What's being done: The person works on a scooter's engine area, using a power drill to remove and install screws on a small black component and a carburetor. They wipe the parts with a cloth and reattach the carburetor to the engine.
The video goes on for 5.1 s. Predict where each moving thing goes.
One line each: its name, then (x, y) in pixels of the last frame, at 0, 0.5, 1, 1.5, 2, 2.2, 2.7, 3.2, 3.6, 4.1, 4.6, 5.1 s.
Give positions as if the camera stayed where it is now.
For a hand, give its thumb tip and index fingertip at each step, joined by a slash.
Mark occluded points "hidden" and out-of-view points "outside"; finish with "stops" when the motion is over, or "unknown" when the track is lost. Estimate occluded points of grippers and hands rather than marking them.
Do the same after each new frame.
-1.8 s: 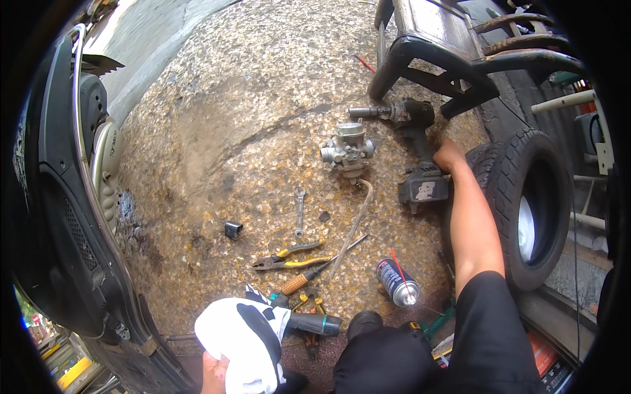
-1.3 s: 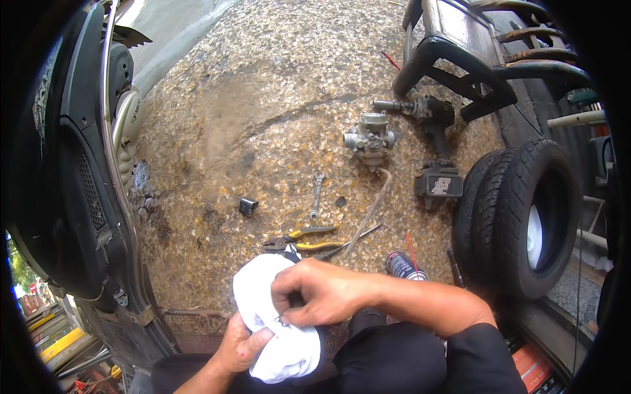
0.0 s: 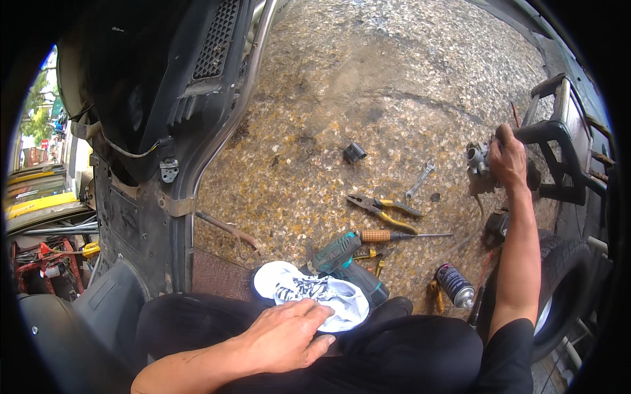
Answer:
metal carburetor with hose: (482, 164) (241, 175) (113, 209) (120, 188) (125, 170) (131, 157) (127, 156) (136, 156) (142, 151) (134, 155) stops
left hand: (330, 340)/(328, 313) (252, 255)/(241, 176) (112, 227)/(129, 180) (91, 208)/(108, 178) (96, 191)/(116, 166) (104, 184)/(122, 161) (101, 183)/(119, 163) (107, 179)/(128, 159) (113, 177)/(133, 160) (107, 179)/(126, 157) (105, 182)/(126, 162) (106, 183)/(127, 163)
right hand: (495, 137)/(497, 133) (239, 69)/(220, 63) (87, 182)/(75, 182) (82, 191)/(87, 183) (107, 185)/(95, 181) (114, 188)/(91, 194) (132, 195)/(105, 199) (130, 182)/(110, 173) (139, 173)/(119, 171) (133, 175)/(107, 175) (126, 190)/(107, 182) (126, 177)/(111, 159)

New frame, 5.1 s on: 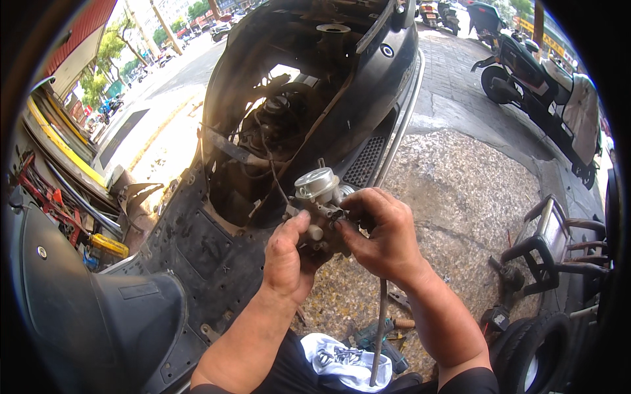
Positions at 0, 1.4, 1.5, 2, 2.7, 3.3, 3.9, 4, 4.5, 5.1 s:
metal carburetor with hose: (318, 210) (319, 215) (317, 214) (231, 205) (255, 204) (259, 204) (254, 205) (254, 204) (252, 201) (249, 193)
black cylindrical choke with cable: hidden hidden hidden (320, 210) (325, 170) (275, 186) (271, 188) (269, 187) (271, 184) (272, 171)
left hand: (298, 214)/(314, 211) (297, 216)/(319, 209) (295, 215)/(317, 208) (202, 213)/(223, 203) (232, 208)/(248, 200) (237, 207)/(250, 202) (237, 207)/(235, 194) (236, 208)/(229, 195) (244, 209)/(227, 193) (263, 205)/(226, 192)
right hand: (344, 223)/(348, 208) (338, 218)/(348, 206) (338, 218)/(348, 206) (315, 218)/(317, 198) (318, 149)/(317, 160) (245, 156)/(283, 178) (241, 158)/(284, 181) (241, 154)/(283, 181) (242, 150)/(283, 180) (255, 129)/(269, 164)

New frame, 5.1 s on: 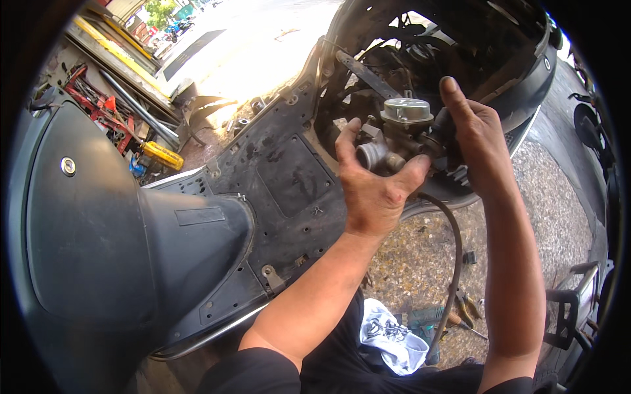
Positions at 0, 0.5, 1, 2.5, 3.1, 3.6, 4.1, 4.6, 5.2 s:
metal carburetor with hose: (402, 140) (378, 139) (340, 127) (389, 132) (385, 130) (395, 138) (398, 139) (393, 138) (390, 136)
black cylindrical choke with cable: (443, 128) (403, 101) (367, 107) (412, 113) (415, 113) (406, 105) (421, 108) (420, 109) hidden
left hand: (424, 162)/(364, 127) (375, 142)/(349, 124) (333, 138)/(312, 122) (402, 151)/(342, 122) (399, 146)/(344, 122) (381, 134)/(379, 134) (403, 137)/(360, 124) (407, 143)/(358, 130) (400, 141)/(353, 128)
right hand: (444, 76)/(434, 118) (350, 223)/(350, 208) (245, 204)/(247, 204) (434, 161)/(430, 155) (415, 158)/(423, 150) (488, 235)/(477, 232) (509, 155)/(494, 148) (439, 120)/(441, 113) (434, 116)/(434, 102)

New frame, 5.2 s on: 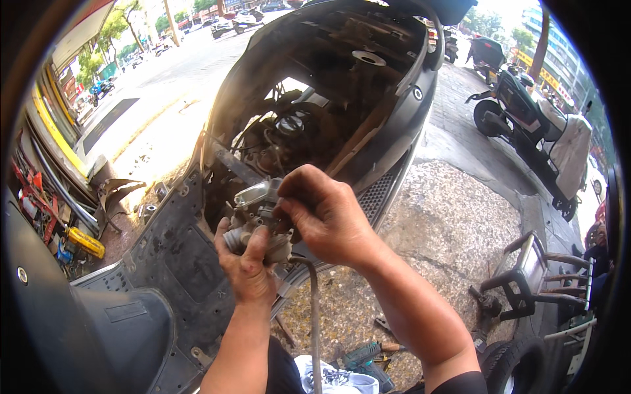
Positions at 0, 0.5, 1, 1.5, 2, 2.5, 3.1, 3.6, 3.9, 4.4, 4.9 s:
metal carburetor with hose: (258, 222) (267, 225) (263, 226) (267, 224) (269, 226) (265, 220) (270, 225) (260, 216) (265, 209) (272, 212) (273, 213)
teal cordless drill: (364, 359) (364, 359) (364, 359) (364, 359) (364, 359) (364, 359) (371, 362) (482, 302) (491, 296) (452, 287) (445, 286)
black cylindrical choke with cable: hidden hidden hidden hidden (279, 195) (261, 177) (273, 188) (271, 178) (286, 176) (298, 178) (298, 178)
left hand: (262, 229)/(230, 218) (266, 228)/(237, 216) (272, 228)/(241, 216) (275, 232)/(245, 215) (259, 223)/(262, 216) (240, 214)/(254, 207) (259, 225)/(264, 217) (257, 221)/(229, 210) (275, 219)/(228, 207) (286, 220)/(234, 205) (285, 220)/(234, 206)
right hand: (285, 201)/(282, 189) (290, 209)/(279, 203) (281, 221)/(269, 214) (284, 224)/(273, 214) (279, 210)/(272, 197) (387, 363)/(389, 359) (373, 368)/(373, 363) (471, 329)/(464, 295) (468, 320)/(469, 279) (436, 314)/(438, 280) (431, 312)/(433, 279)

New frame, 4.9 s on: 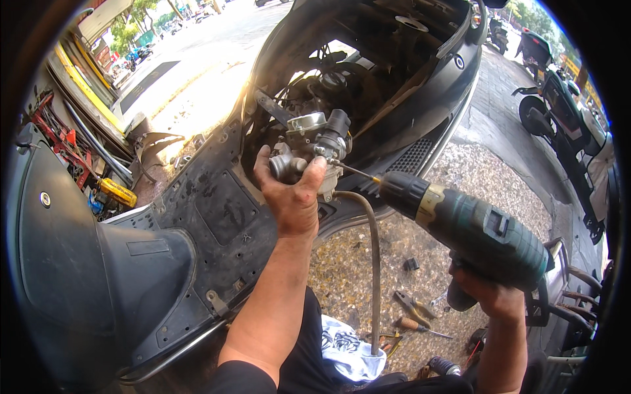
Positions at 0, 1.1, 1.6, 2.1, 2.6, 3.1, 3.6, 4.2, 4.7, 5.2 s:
teal cordless drill: (473, 232) (476, 202) (488, 195) (479, 193) (475, 191) (483, 188) (481, 190) (475, 197) (468, 203) (454, 224)
black cylindrical choke with cable: (337, 124) (336, 126) (336, 127) (338, 127) (338, 126) (341, 128) (343, 128) (339, 129) (336, 130) (332, 137)
left hand: (320, 161)/(271, 147) (321, 161)/(277, 152) (320, 160)/(279, 153) (323, 161)/(281, 154) (323, 161)/(279, 152) (326, 162)/(277, 148) (328, 163)/(278, 149) (325, 163)/(273, 148) (299, 157)/(265, 149) (291, 162)/(267, 151)
right hand: (454, 280)/(460, 245) (465, 261)/(466, 219) (480, 259)/(488, 210) (471, 257)/(481, 202) (468, 251)/(477, 198) (473, 246)/(477, 194) (471, 247)/(476, 194) (462, 255)/(469, 202) (458, 265)/(464, 218) (444, 282)/(439, 253)

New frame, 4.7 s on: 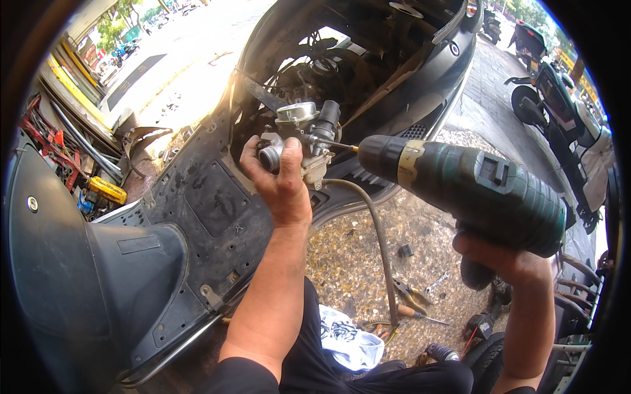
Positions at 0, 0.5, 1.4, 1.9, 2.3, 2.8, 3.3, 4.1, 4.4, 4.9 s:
metal carburetor with hose: (299, 142) (294, 147) (312, 150) (293, 153) (292, 151) (286, 147) (282, 146) (287, 153) (271, 154) (260, 151)
teal cordless drill: (471, 189) (457, 210) (444, 264) (434, 262) (433, 253) (436, 246) (431, 247) (456, 263) (434, 270) (396, 306)
black cylindrical choke with cable: (328, 115) (325, 123) (346, 147) (317, 128) (317, 126) (315, 124) (307, 121) (310, 129) (278, 125) (269, 131)
left hand: (291, 144)/(256, 137) (283, 149)/(257, 139) (299, 154)/(272, 134) (273, 155)/(261, 143) (271, 153)/(256, 140) (268, 150)/(246, 138) (262, 148)/(247, 136) (259, 148)/(258, 143) (243, 157)/(250, 144) (238, 152)/(254, 134)
right hand: (459, 253)/(463, 204) (444, 270)/(439, 240) (466, 240)/(453, 218) (443, 251)/(440, 221) (440, 247)/(440, 216) (430, 264)/(436, 239) (426, 250)/(433, 224) (472, 243)/(476, 216) (430, 292)/(426, 274) (402, 317)/(403, 312)

